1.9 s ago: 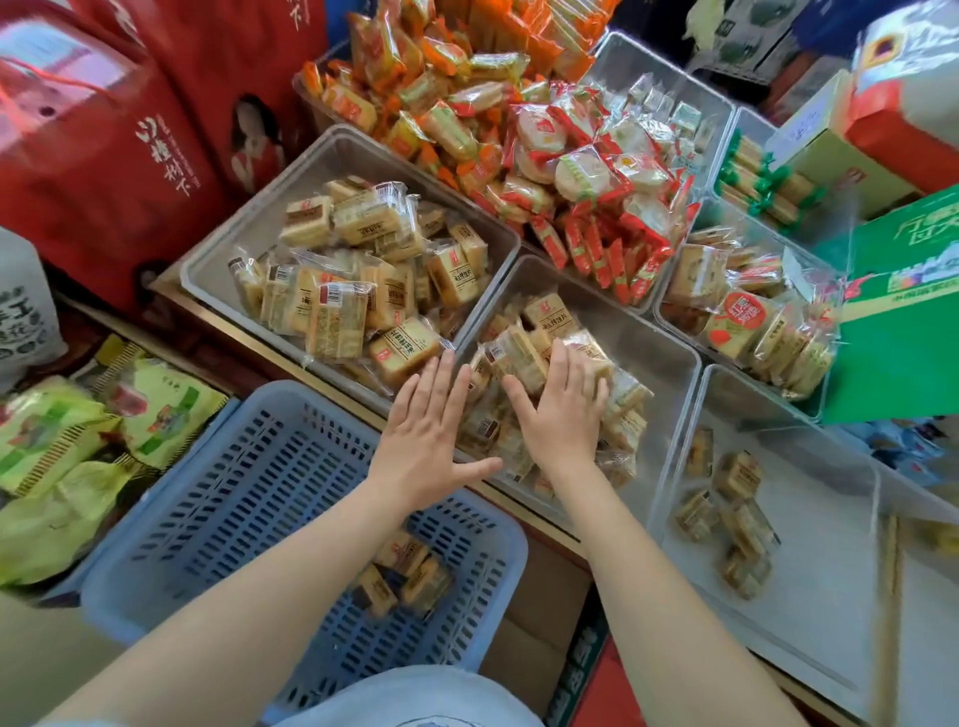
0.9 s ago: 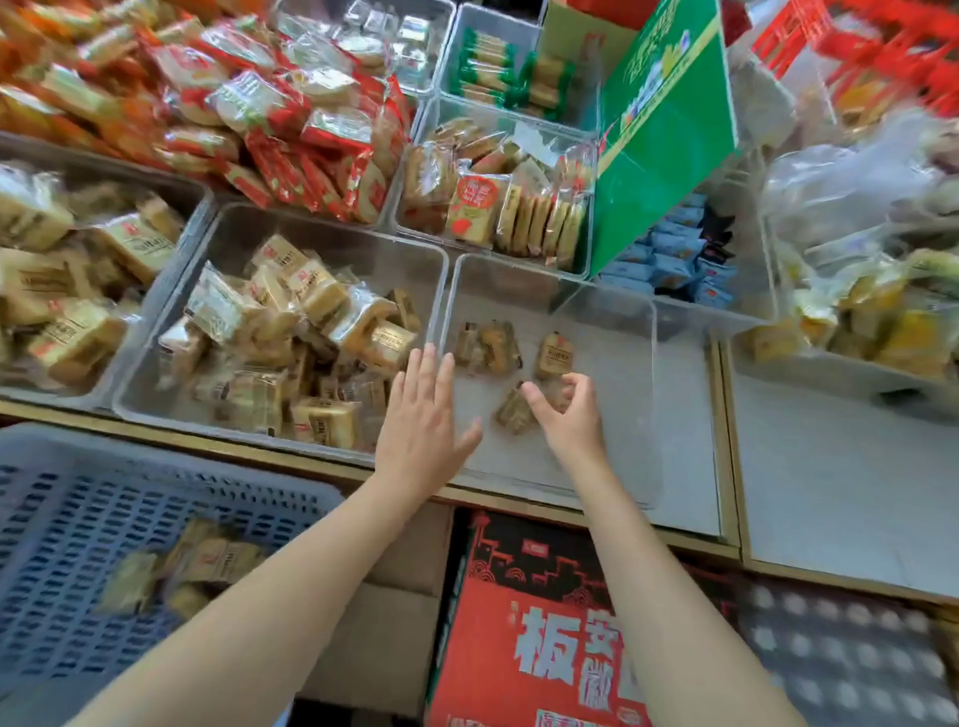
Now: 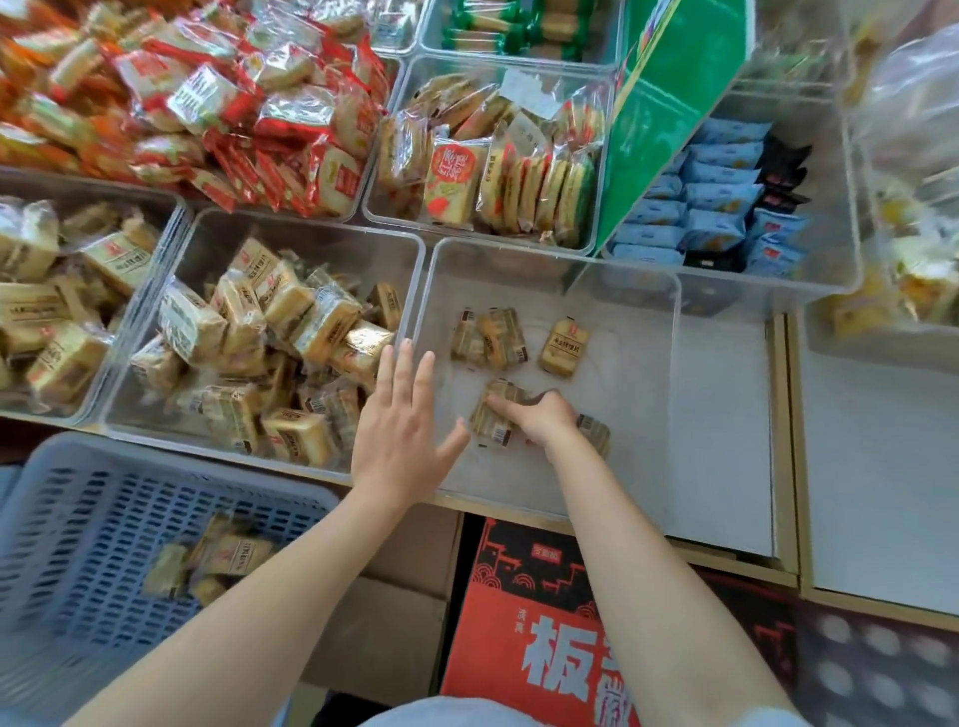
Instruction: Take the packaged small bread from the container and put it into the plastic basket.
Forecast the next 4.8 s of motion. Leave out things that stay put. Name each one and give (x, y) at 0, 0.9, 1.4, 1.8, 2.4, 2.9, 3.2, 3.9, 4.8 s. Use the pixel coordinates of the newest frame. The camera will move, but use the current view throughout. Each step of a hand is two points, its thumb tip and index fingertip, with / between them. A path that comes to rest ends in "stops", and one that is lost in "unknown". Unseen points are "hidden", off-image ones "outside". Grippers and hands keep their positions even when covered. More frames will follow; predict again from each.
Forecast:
small bread in clear wrapper: (494, 412) (309, 487) (69, 717) outside outside outside outside outside outside
small bread in clear wrapper: (535, 408) (361, 465) (138, 664) (139, 711) outside outside outside (42, 699) (7, 673)
left hand: (462, 414)/(418, 354) (304, 525)/(328, 479) (77, 652)/(141, 650) outside/(42, 677) outside outside outside outside outside
right hand: (479, 387)/(527, 408) (323, 477)/(375, 417) (46, 715)/(151, 648) (82, 716)/(110, 681) outside/(17, 668) outside outside outside/(3, 665) outside

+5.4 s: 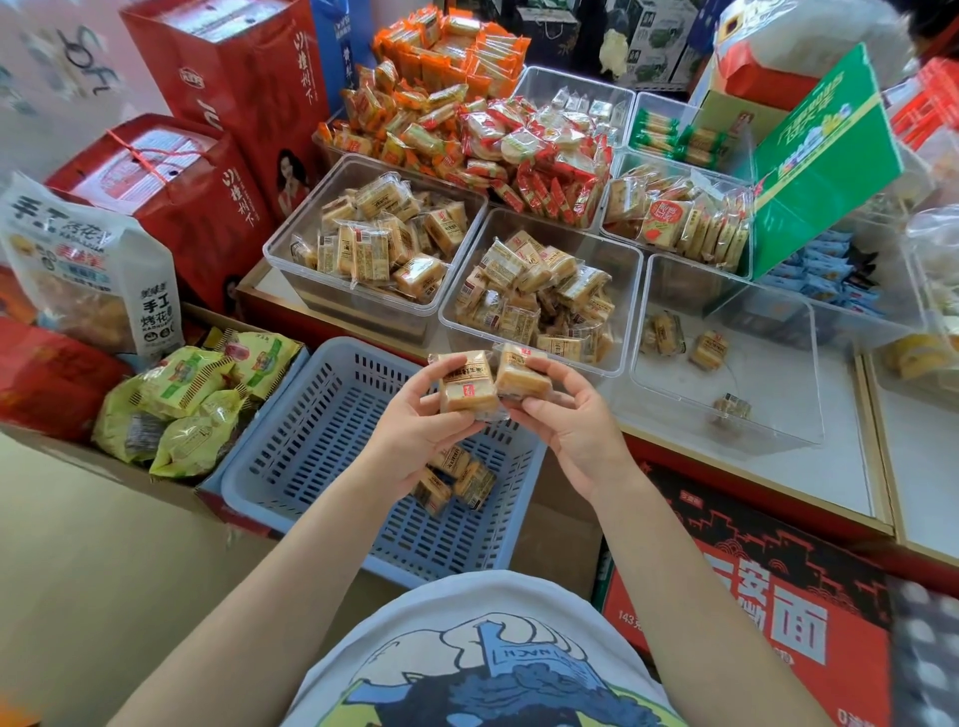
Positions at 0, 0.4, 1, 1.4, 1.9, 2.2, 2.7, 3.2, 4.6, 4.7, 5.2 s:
small bread in clear wrapper: (466, 384) (477, 391) (473, 394) (493, 403) (551, 333) (568, 312) (558, 320) (548, 327) stops
small bread in clear wrapper: (524, 375) (543, 372) (528, 403) (547, 405) (599, 335) (606, 321) (600, 324) stops
small bread in clear wrapper: (730, 408) (730, 408) (730, 408) (730, 408) (730, 408) (730, 408) (730, 408) (730, 408) (689, 340) stops
left hand: (475, 425)/(470, 364) (493, 421)/(478, 373) (482, 413)/(472, 378) (498, 385)/(499, 381) (561, 328)/(556, 323) (566, 307)/(555, 267) (595, 324)/(566, 300) (696, 377)/(669, 340) (681, 336)/(647, 297) (682, 336)/(648, 298) (689, 332)/(650, 299)
right hand: (522, 403)/(524, 363) (542, 370)/(545, 372) (514, 407)/(520, 384) (546, 401)/(545, 388) (608, 324)/(606, 326) (602, 317)/(622, 299) (605, 313)/(607, 296) (723, 384)/(742, 372) (665, 329)/(678, 335) (661, 326)/(673, 340) (663, 330)/(659, 357)

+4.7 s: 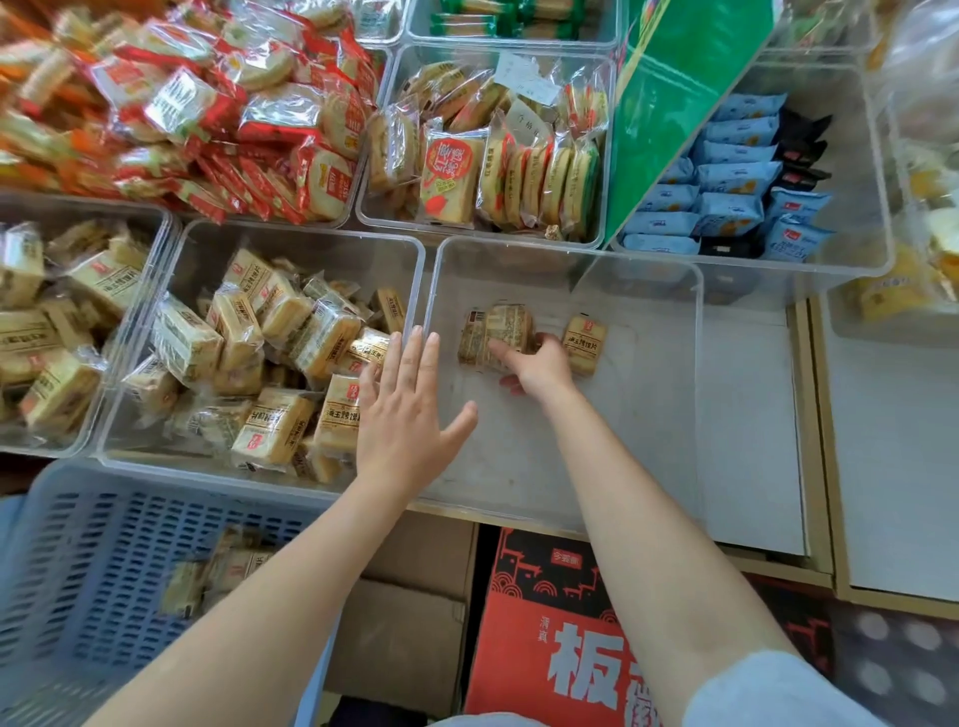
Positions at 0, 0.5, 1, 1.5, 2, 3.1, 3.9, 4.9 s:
small bread in clear wrapper: (524, 354) (501, 375) (380, 517) outside outside outside outside outside
small bread in clear wrapper: (506, 331) (482, 364) (433, 493) (258, 671) outside outside outside outside
left hand: (470, 398)/(426, 330) (472, 396)/(430, 332) (400, 498)/(412, 473) (120, 703)/(221, 673) outside outside outside/(12, 703) outside/(14, 715)
right hand: (485, 343)/(522, 345) (460, 376)/(498, 381) (431, 473)/(424, 479) (253, 675)/(236, 640) outside outside outside outside

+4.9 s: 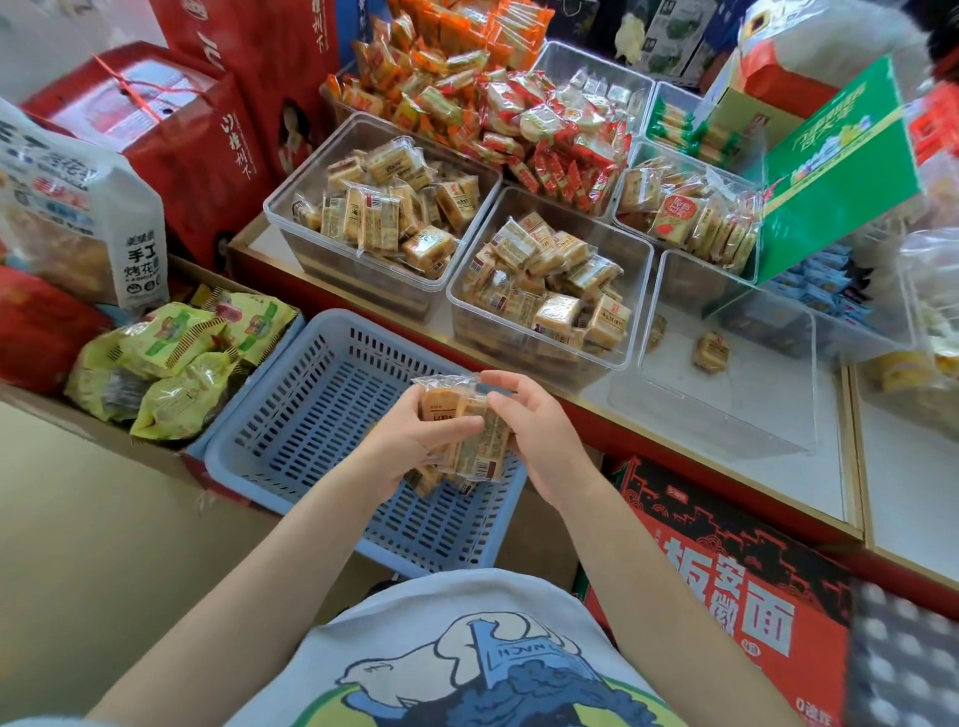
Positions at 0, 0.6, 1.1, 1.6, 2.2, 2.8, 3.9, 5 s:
small bread in clear wrapper: (439, 414) (446, 421) (420, 397) (439, 393) (543, 351) (546, 335) (567, 284) hidden
small bread in clear wrapper: (479, 436) (483, 433) (447, 373) (459, 363) (487, 355) (475, 337) (492, 285) (496, 289)
left hand: (489, 424)/(464, 393) (493, 440)/(474, 409) (449, 371)/(455, 380) (471, 361)/(463, 363) (487, 336)/(486, 326) (485, 302)/(493, 326) (526, 314)/(514, 268) (672, 347)/(652, 300)
right hand: (494, 392)/(478, 379) (495, 379)/(495, 388) (473, 397)/(468, 410) (494, 389)/(497, 390) (523, 354)/(532, 347) (558, 327)/(534, 329) (543, 301)/(554, 273) (650, 318)/(660, 327)

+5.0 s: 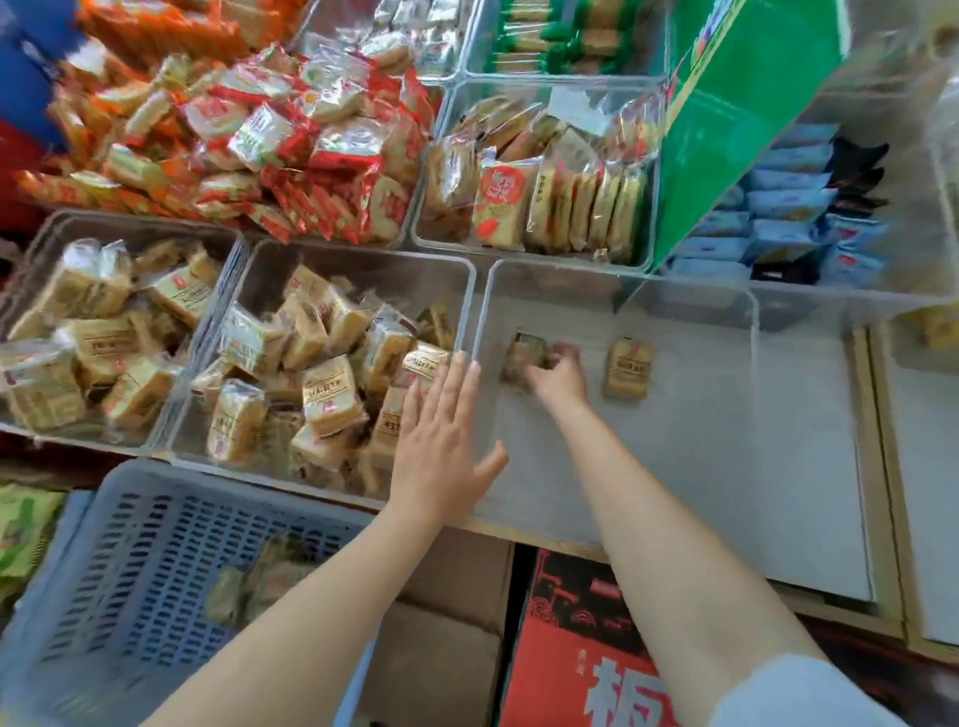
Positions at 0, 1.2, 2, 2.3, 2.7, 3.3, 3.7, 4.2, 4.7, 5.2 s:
small bread in clear wrapper: (523, 360) (565, 380) (518, 410) (516, 435) (300, 638) outside outside outside outside outside
small bread in clear wrapper: (628, 369) (585, 403) (531, 450) (528, 480) (300, 663) outside outside outside outside outside
left hand: (501, 437)/(469, 362) (499, 435)/(480, 366) (488, 439)/(479, 377) (468, 463)/(453, 416) (263, 624)/(333, 602) outside outside outside outside outside
right hand: (514, 356)/(547, 351) (560, 378)/(583, 394) (515, 407)/(526, 410) (515, 435)/(518, 429) (294, 644)/(322, 596) outside outside outside outside outside

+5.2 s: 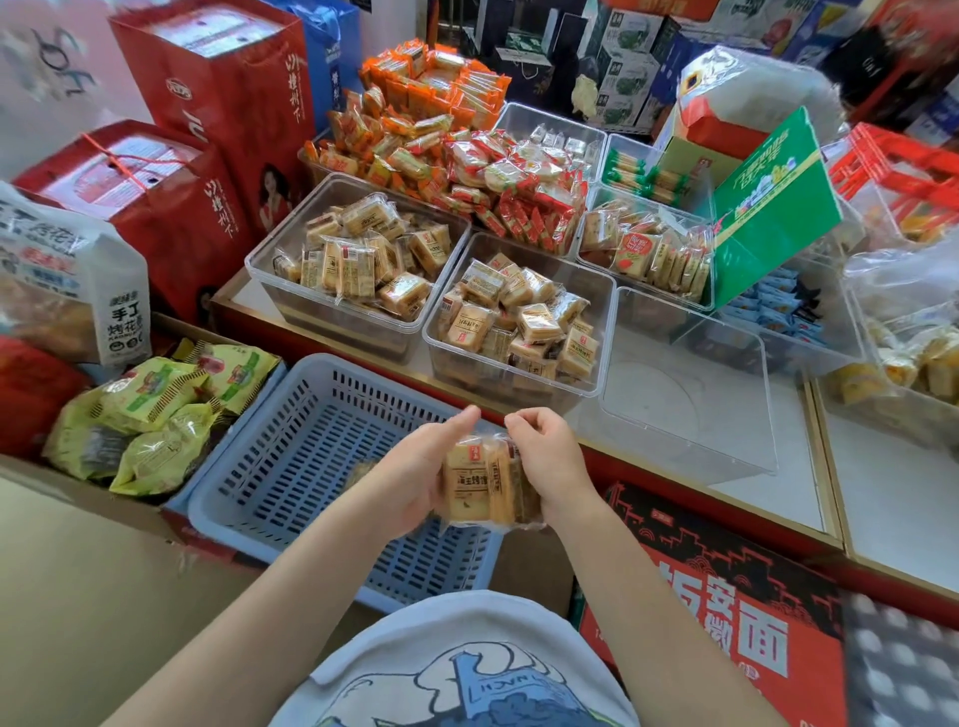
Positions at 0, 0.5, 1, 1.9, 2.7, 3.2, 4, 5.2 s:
small bread in clear wrapper: (518, 486) (495, 453) (494, 407) (497, 419) (499, 423) (499, 413) (482, 414) (540, 393)
small bread in clear wrapper: (469, 481) (468, 478) (454, 442) (437, 429) (437, 432) (435, 435) (435, 426) (469, 380)
left hand: (482, 410)/(490, 445) (481, 423)/(497, 440) (455, 422)/(448, 411) (409, 394)/(452, 406) (450, 419)/(451, 398) (432, 409)/(427, 408) (463, 416)/(469, 413) (472, 360)/(480, 376)
right hand: (512, 410)/(503, 421) (493, 393)/(500, 390) (466, 416)/(492, 400) (506, 395)/(489, 400) (508, 396)/(493, 402) (511, 385)/(497, 390) (495, 395)/(478, 385) (540, 371)/(527, 380)

